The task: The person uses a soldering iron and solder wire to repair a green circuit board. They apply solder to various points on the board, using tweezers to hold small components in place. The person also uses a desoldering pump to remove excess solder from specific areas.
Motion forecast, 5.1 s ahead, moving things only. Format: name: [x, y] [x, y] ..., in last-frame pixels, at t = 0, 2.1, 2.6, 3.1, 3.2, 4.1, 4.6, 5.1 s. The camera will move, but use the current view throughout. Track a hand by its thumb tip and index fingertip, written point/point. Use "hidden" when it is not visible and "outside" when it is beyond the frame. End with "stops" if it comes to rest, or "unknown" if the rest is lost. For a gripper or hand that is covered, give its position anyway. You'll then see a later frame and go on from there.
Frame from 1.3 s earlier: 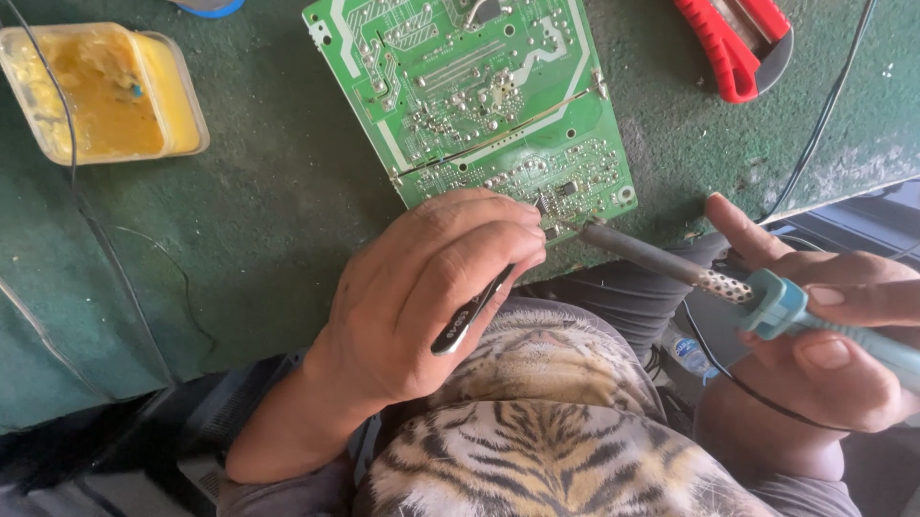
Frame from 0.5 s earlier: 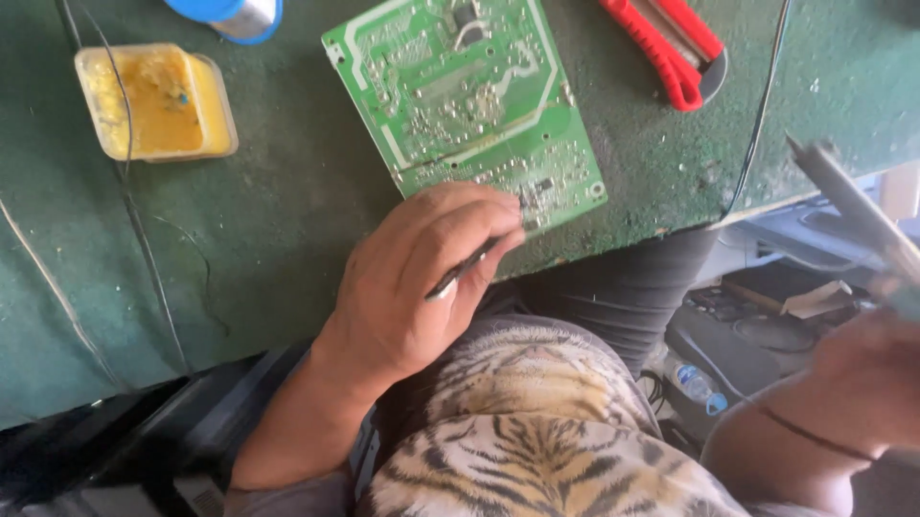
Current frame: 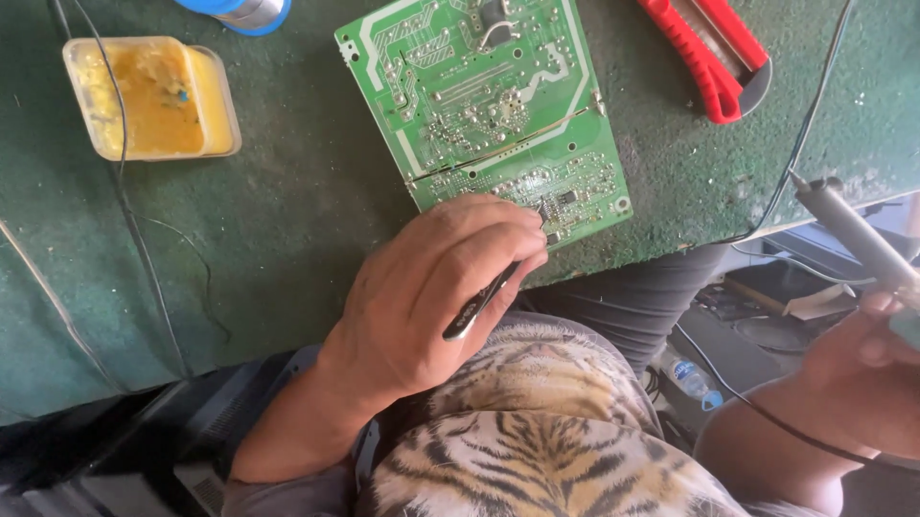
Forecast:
teal-handled soldering iron: hidden [860, 270] [847, 281] [812, 304] [796, 284] [772, 274] stops
black tweezers: [486, 293] [462, 290] [468, 294] [483, 291] [483, 289] [477, 289] [482, 286] [489, 288]
green circuit board: [484, 126] [477, 128] [483, 127] [502, 125] [505, 122] [494, 121] stops
left hand: [540, 266]/[537, 238] [511, 263]/[508, 233] [514, 261]/[519, 237] [530, 260]/[534, 234] [537, 261]/[536, 232] [536, 271]/[521, 242] [540, 262]/[524, 236] [545, 261]/[527, 233]

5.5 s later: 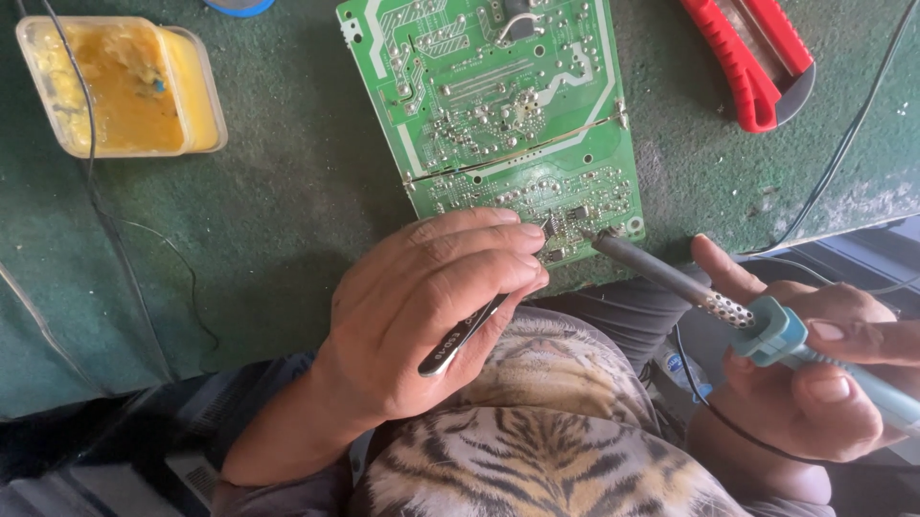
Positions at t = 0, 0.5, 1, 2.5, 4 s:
teal-handled soldering iron: [766, 329] [755, 330] [755, 328] [753, 330] [743, 329]
left hand: [538, 288]/[524, 261] [537, 282]/[531, 258] [540, 284]/[532, 248] [548, 279]/[535, 250] [539, 269]/[541, 242]
right hand: [820, 374]/[820, 366] [809, 378]/[800, 360] stops

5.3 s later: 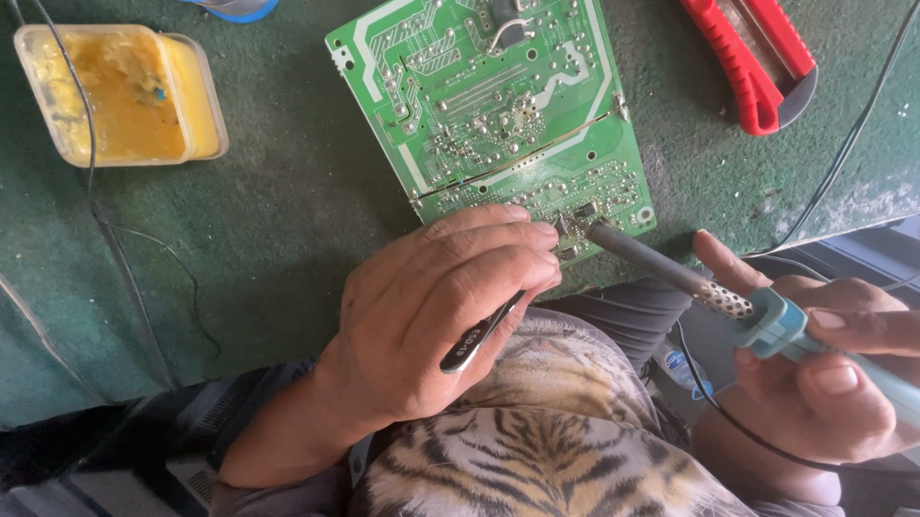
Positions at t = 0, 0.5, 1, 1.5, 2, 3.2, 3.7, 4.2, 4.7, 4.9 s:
teal-handled soldering iron: [768, 319] [814, 304] [810, 302] [804, 300] [803, 304] [825, 301] [774, 326] [764, 329] stops
green circuit board: [496, 132] [493, 130] [495, 130] [497, 129] [496, 130] [506, 128] [515, 129] stops
left hand: [546, 278]/[542, 261] [548, 281]/[540, 259] [548, 283]/[538, 257] [534, 293]/[529, 269] [540, 287]/[532, 264] [544, 297]/[543, 268] [541, 291]/[545, 267] stops
right hand: [820, 362]/[818, 358] [876, 348]/[858, 328] [871, 344]/[858, 326] [864, 342]/[853, 322] [862, 344]/[849, 327] [876, 353]/[879, 332] [823, 369]/[831, 364] [810, 367]/[806, 369] stops

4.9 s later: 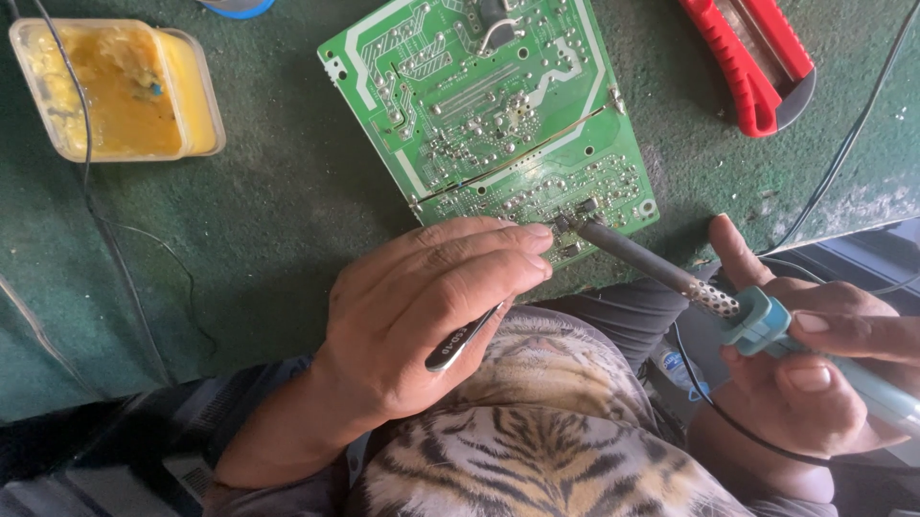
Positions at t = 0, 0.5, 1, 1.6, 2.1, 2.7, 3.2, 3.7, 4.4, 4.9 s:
teal-handled soldering iron: [753, 317] [751, 318] [758, 320] [750, 319] [759, 317] [761, 316] [768, 315] [769, 316] outside outside
black tweezers: [476, 325] [479, 326] [478, 326] [478, 326] [477, 327] [480, 329] [469, 330] [472, 355] [316, 353] [316, 375]
green circuit board: [492, 129] [496, 128] [495, 128] [496, 128] [495, 128] [493, 128] [493, 128] [496, 129] [492, 188] [492, 188]
left hand: [528, 283]/[537, 260] [533, 281]/[541, 261] [532, 282]/[541, 259] [534, 279]/[545, 262] [529, 281]/[543, 260] [534, 281]/[546, 260] [526, 289]/[532, 265] [542, 288]/[554, 272] [397, 376]/[356, 276] [363, 405]/[289, 343]
right hand: [806, 357]/[801, 357] [790, 351]/[796, 353] [797, 355]/[806, 357] [784, 347]/[797, 355] [810, 355]/[809, 353] [812, 358]/[811, 350] [822, 352]/[816, 345] [817, 356]/[813, 346] outside outside

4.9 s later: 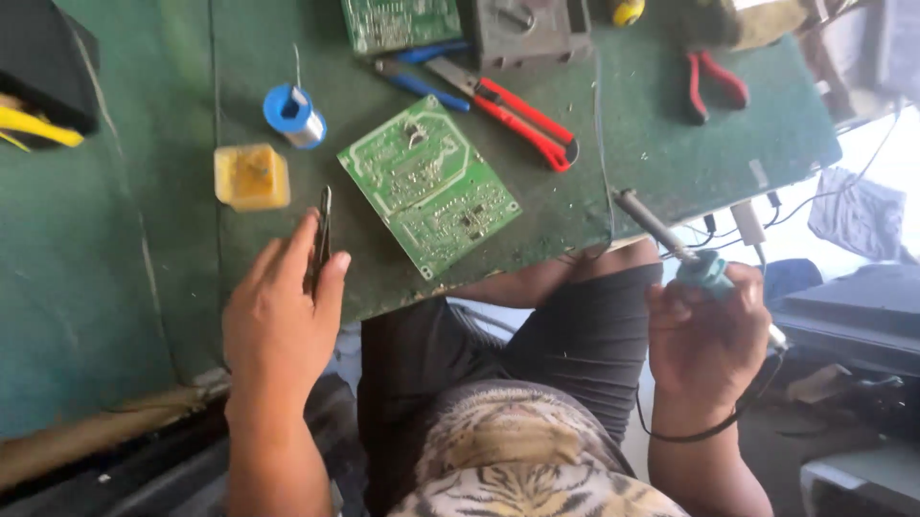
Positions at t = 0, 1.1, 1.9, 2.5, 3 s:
teal-handled soldering iron: [700, 271] [693, 279] [676, 255] [661, 261] [656, 269]
black tweezers: [322, 241] [335, 259] stops
left hand: [340, 257]/[316, 212] [559, 251]/[579, 192] [508, 180]/[491, 178] [532, 197]/[525, 200] [531, 199]/[526, 199]
right hand: [742, 293]/[732, 280] [731, 302]/[715, 288] [702, 292]/[711, 261] [673, 306]/[695, 276] [658, 310]/[677, 296]

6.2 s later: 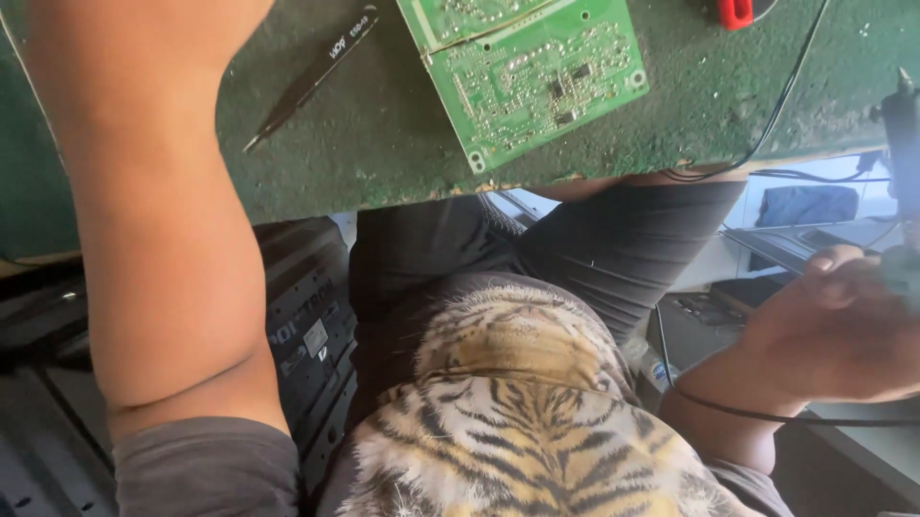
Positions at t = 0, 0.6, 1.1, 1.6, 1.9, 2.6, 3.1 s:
teal-handled soldering iron: [903, 244] [712, 229] [854, 235] [783, 219] [775, 195] [782, 177] [766, 209]
blue solder wire spool: hidden [560, 278] [477, 109] [501, 73] [488, 28] outside [498, 1]
right hand: outside/[887, 317] [636, 289]/[720, 281] [859, 282]/[794, 256] [823, 259]/[806, 270] [813, 222]/[820, 202] [819, 198]/[837, 197] [810, 239]/[823, 201]

